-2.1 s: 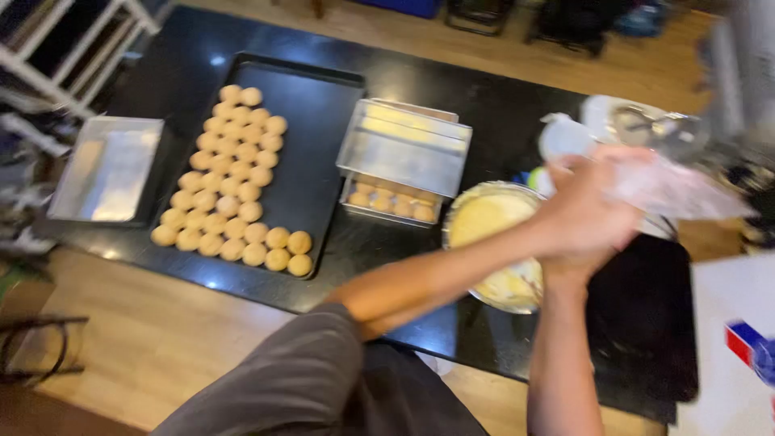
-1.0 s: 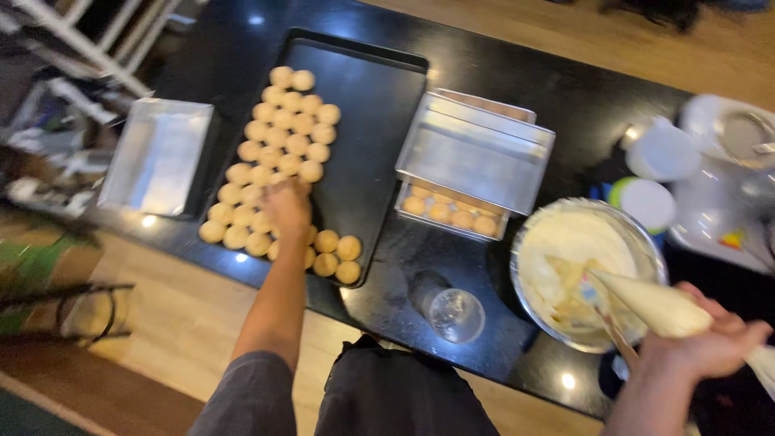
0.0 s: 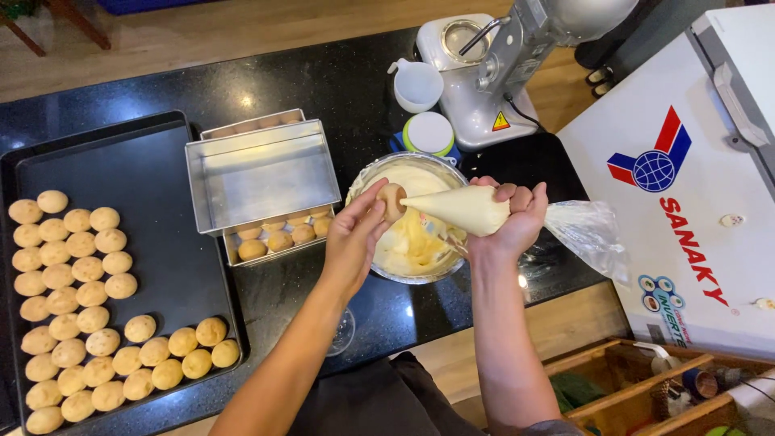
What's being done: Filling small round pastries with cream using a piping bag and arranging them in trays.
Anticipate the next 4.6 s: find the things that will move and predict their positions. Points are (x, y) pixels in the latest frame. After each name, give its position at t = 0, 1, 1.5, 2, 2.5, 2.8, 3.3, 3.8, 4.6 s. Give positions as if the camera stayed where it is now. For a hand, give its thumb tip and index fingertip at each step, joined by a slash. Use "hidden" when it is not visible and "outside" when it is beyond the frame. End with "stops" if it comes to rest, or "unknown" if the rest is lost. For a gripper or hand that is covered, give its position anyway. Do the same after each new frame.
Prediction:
cream-filled piping bag: (487, 211) (479, 211) (473, 212) (472, 213) (471, 215) (473, 216) (481, 219) (527, 236) (516, 235)
small round pastry: (391, 201) (390, 212) (390, 215) (391, 215) (392, 215) (394, 216) (398, 216) (416, 266) (327, 195)
left hand: (382, 203)/(386, 181) (398, 224)/(389, 195) (397, 224)/(391, 201) (397, 223)/(392, 201) (398, 225)/(392, 202) (399, 227)/(392, 201) (401, 229)/(397, 198) (400, 277)/(423, 257) (333, 193)/(313, 177)
right hand: (547, 188)/(516, 215) (535, 172)/(513, 208) (525, 172)/(508, 207) (521, 173)/(506, 206) (518, 175)/(503, 209) (519, 179)/(505, 209) (532, 187)/(513, 214) (589, 211)/(564, 240) (577, 209)/(553, 237)

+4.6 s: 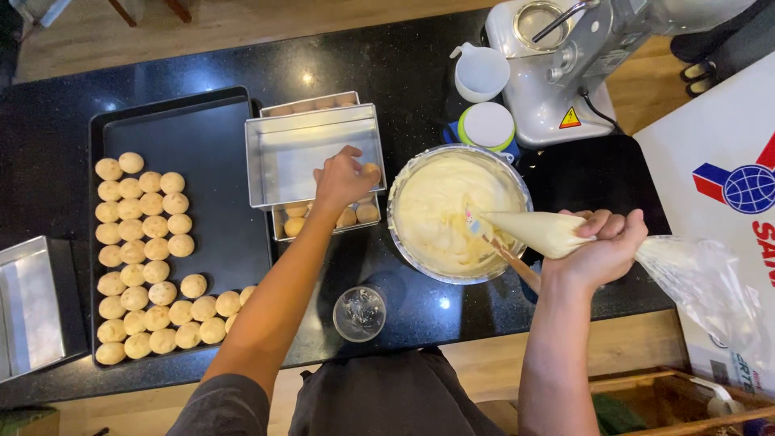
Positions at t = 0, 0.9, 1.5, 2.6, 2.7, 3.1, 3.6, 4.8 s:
cream-filled piping bag: (567, 235) (569, 207) (536, 209) (507, 211) (506, 211) (506, 210) (505, 208) (534, 225)
small round pastry: (180, 245) (180, 245) (213, 219) (416, 199) (417, 199) (417, 197) (418, 194) (433, 203)
left hand: (375, 172)/(357, 154) (187, 226)/(173, 222) (216, 217)/(207, 212) (406, 200)/(408, 180) (407, 200)/(409, 181) (408, 199)/(411, 181) (409, 197)/(412, 178) (436, 218)/(433, 185)
right hand: (644, 214)/(609, 242) (635, 175)/(621, 198) (600, 194)/(568, 206) (588, 173)/(553, 216) (587, 172)/(554, 215) (587, 174)/(552, 213) (580, 170)/(548, 210) (593, 199)/(566, 226)

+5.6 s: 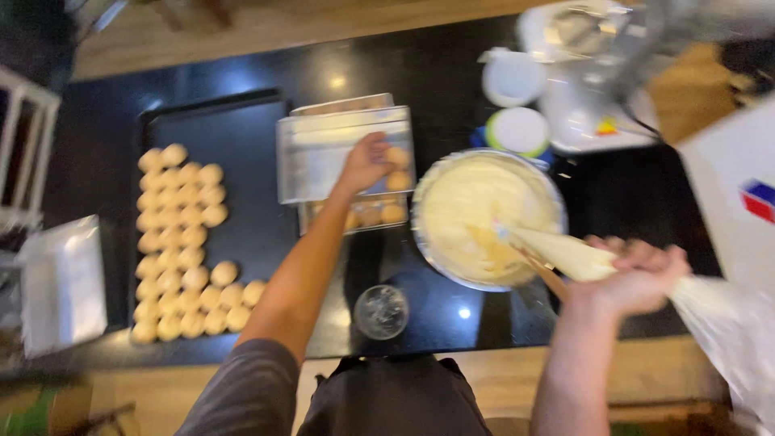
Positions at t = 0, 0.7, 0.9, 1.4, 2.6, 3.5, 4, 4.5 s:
cream-filled piping bag: (593, 263) (600, 243) (595, 242) (512, 223) (520, 233) (520, 232) (519, 231) (530, 232)
small round pastry: (214, 214) (211, 207) (215, 212) (386, 206) (426, 220) (433, 219) (434, 218) (441, 215)
left hand: (397, 168)/(384, 135) (217, 206)/(207, 197) (220, 210)/(209, 201) (372, 206)/(377, 184) (430, 234)/(428, 200) (437, 231)/(435, 201) (437, 231)/(434, 199) (436, 223)/(440, 201)
right hand: (683, 252)/(646, 272) (646, 247)/(633, 259) (665, 228)/(637, 253) (593, 189)/(557, 223) (604, 191)/(566, 237) (596, 186)/(565, 229) (592, 185)/(562, 228) (603, 196)/(574, 221)

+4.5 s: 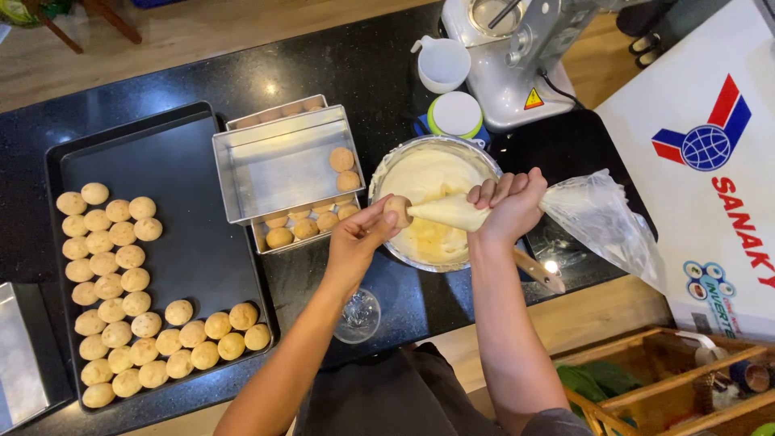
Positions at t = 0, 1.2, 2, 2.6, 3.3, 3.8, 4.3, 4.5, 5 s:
cream-filled piping bag: (481, 212) (543, 227) (514, 159) (420, 128) (496, 197) (510, 218) (532, 235) stops
small round pastry: (396, 211) (389, 226) (352, 172) (329, 138) stops
small round pastry: (142, 208) (142, 208) (142, 208) (142, 208) (142, 208) (142, 208) (152, 200) (157, 205) (165, 204)
left hand: (393, 219)/(393, 197) (393, 240)/(393, 210) (381, 127)/(368, 100) (447, 112)/(464, 96) (235, 172)/(221, 144) (157, 216)/(137, 203) (160, 199)/(154, 195) (162, 203)/(156, 199) (165, 202)/(163, 193)
right hand: (537, 168)/(517, 195) (627, 195)/(590, 226) (483, 134)/(480, 151) (396, 157)/(390, 132) (526, 176)/(499, 182) (539, 195)/(520, 203) (576, 213)/(551, 228) (576, 213)/(558, 233) (567, 210)/(550, 221)

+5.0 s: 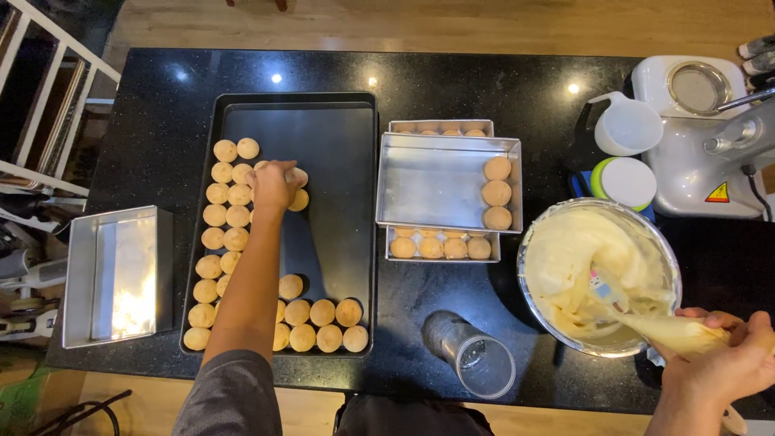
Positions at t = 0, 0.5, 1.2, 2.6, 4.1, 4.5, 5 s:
cream-filled piping bag: (693, 337) (692, 326) (726, 320) (718, 316) (699, 307) (699, 316) (724, 329)
small round pastry: (297, 178) (293, 169) (633, 269) (630, 277) (610, 273) (600, 274) (601, 286)
left hand: (293, 175)/(293, 165) (294, 166)/(286, 158) (606, 266)/(615, 242) (626, 296)/(622, 255) (612, 298)/(603, 251) (610, 291)/(592, 254) (607, 305)/(596, 258)
right hand: (756, 329)/(725, 332) (771, 333)/(725, 327) outside/(754, 334) outside/(737, 323) (748, 279)/(713, 308) (747, 289)/(710, 318) outside/(723, 323)

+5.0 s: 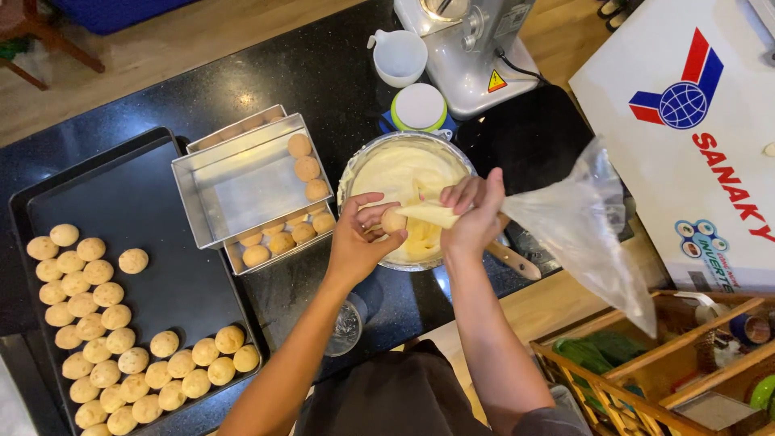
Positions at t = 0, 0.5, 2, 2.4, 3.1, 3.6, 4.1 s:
cream-filled piping bag: (478, 214) (506, 216) (508, 201) (486, 205) (406, 203) (455, 229) (468, 219)
small round pastry: (392, 220) (402, 248) (272, 202) stops
small round pastry: (108, 294) (108, 294) (84, 285) (84, 281) (232, 228) (332, 225) (357, 221)
left hand: (403, 234)/(382, 197) (394, 265)/(407, 233) (97, 281)/(83, 282) (96, 276)/(90, 281) (229, 233)/(233, 215) (329, 225)/(340, 208) (354, 220)/(365, 206)
right hand: (504, 172)/(478, 210) (542, 180)/(504, 216) (542, 191)/(530, 202) (523, 181)/(510, 205) (442, 152)/(414, 194) (472, 180)/(430, 228) (466, 171)/(439, 222)

